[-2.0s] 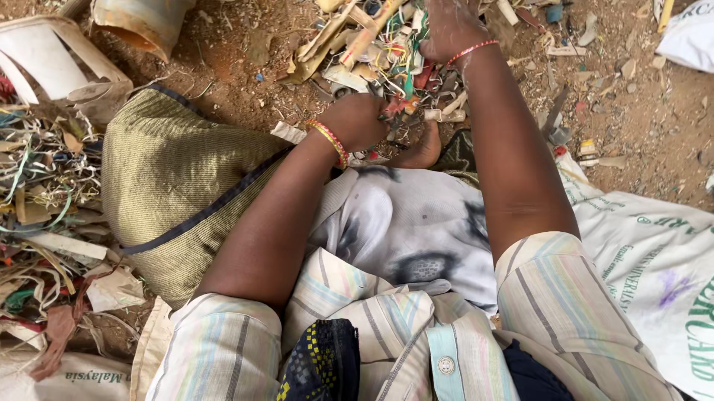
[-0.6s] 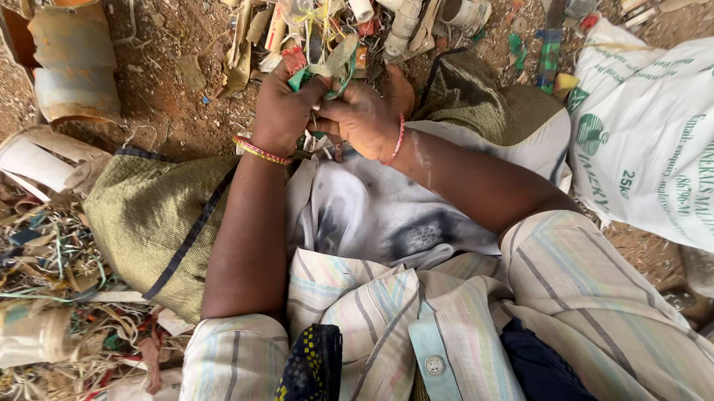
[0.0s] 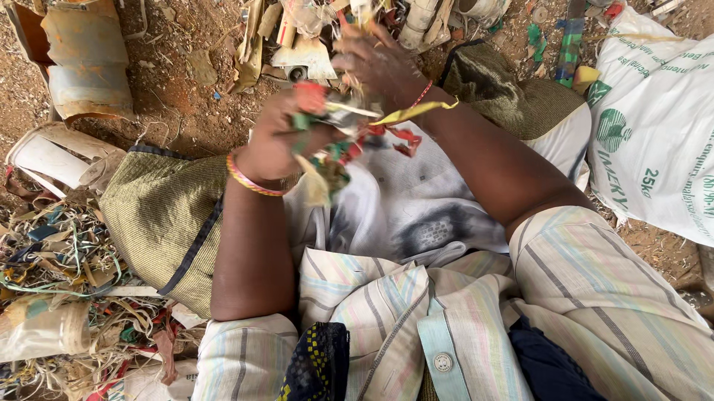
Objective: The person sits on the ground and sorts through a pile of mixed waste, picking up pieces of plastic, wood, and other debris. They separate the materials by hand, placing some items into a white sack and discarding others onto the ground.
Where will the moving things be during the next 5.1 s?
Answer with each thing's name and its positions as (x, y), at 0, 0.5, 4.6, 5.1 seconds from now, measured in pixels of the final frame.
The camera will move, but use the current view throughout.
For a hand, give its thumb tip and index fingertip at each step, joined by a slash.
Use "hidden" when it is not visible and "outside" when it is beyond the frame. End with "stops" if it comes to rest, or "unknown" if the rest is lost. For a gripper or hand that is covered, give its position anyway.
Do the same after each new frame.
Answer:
tangled bundle of red and green plastic strips and wires: (332, 131) (220, 62) hidden hidden
left hand: (305, 108)/(320, 109) (218, 58)/(230, 43) unknown
right hand: (354, 85)/(334, 56) (454, 20)/(441, 41) unknown

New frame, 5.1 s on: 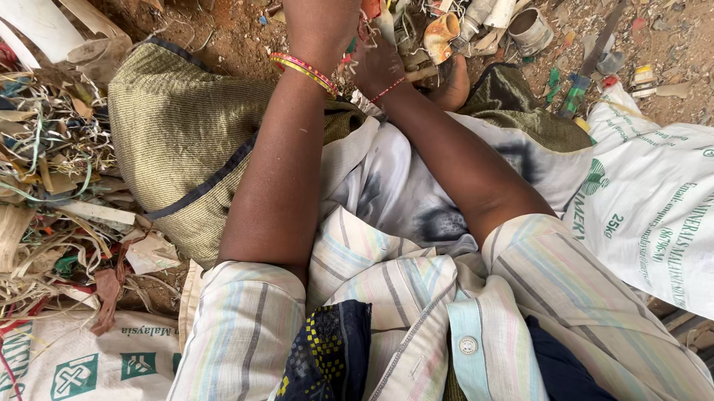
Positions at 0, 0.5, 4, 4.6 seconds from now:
tangled bundle of red and green plastic strips and wires: hidden (415, 21) (377, 40) (403, 57)
right hand: (338, 48)/(349, 26) (482, 18)/(488, 10) unknown

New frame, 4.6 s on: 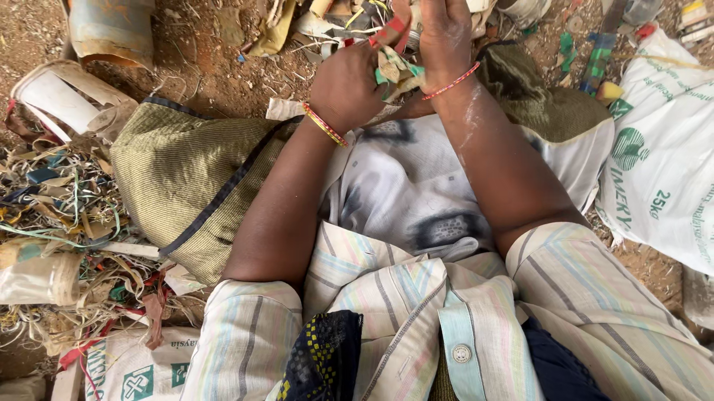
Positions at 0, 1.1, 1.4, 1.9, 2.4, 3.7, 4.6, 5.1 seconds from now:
tangled bundle of red and green plastic strips and wires: (390, 56) outside (96, 42) (31, 343) (121, 321) stops
grey pipe fitting: hidden (372, 20) (192, 8) (139, 157) (437, 46) hidden hidden hidden
left hand: (393, 80)/(378, 60) (352, 2)/outside (179, 22)/outside (85, 238)/outside (395, 90)/(377, 9) (603, 142)/(656, 125) (388, 22)/outside (412, 10)/outside
right hand: outside (352, 4)/outside (166, 49)/outside (131, 179)/(118, 144) (441, 90)/(437, 15) outside outside outside

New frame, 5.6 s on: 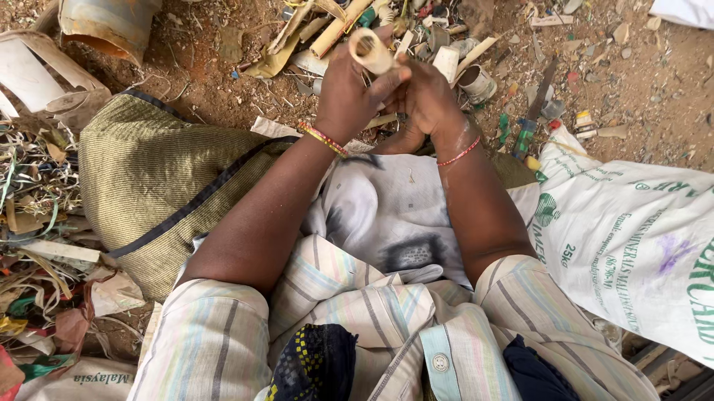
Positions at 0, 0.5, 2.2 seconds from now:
white and cream pipe pieces: (371, 52) (313, 16) (296, 51)
left hand: (403, 69)/(386, 36) (341, 7)/(333, 16) (353, 55)/(345, 37)

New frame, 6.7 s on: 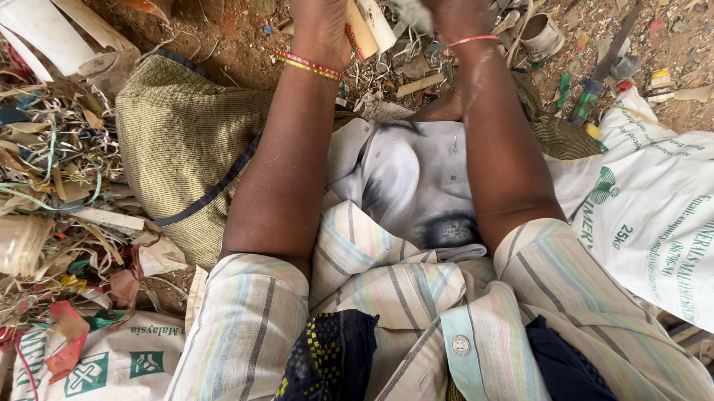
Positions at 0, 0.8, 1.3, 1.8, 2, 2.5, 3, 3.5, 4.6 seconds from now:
white and cream pipe pieces: hidden hidden hidden (381, 25) outside outside outside outside outside
white ribbed hose piece: hidden (412, 27) (426, 24) (442, 20) (448, 19) (445, 9) (458, 0) (462, 1) hidden
right hand: (394, 13)/outside (384, 29)/(379, 9) unknown

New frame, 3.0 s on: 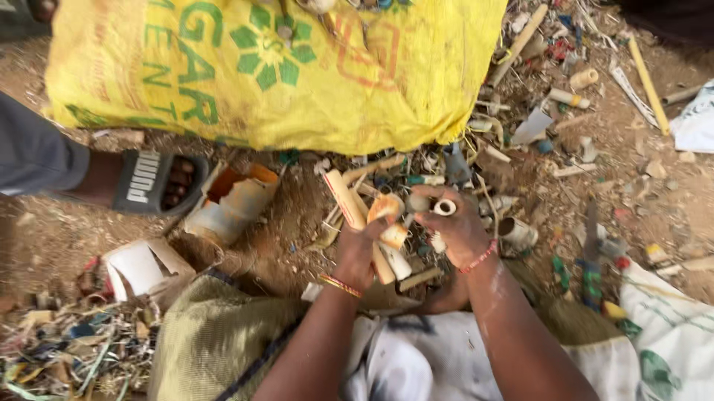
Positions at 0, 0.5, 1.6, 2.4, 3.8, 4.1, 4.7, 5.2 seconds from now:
white and cream pipe pieces: (368, 221) (370, 221) (346, 215) (359, 222) hidden hidden outside hidden
flat grey-brown triangular shard: hidden hidden hidden (456, 214) outside hidden outside hidden
left hand: (389, 218)/(383, 203) (396, 219)/(388, 204) (375, 209)/(350, 192) (388, 222)/(368, 201) unknown
right hand: (418, 216)/(418, 193) (421, 218)/(422, 198) (399, 273)/(414, 251) (458, 201)/(474, 197) outside unknown

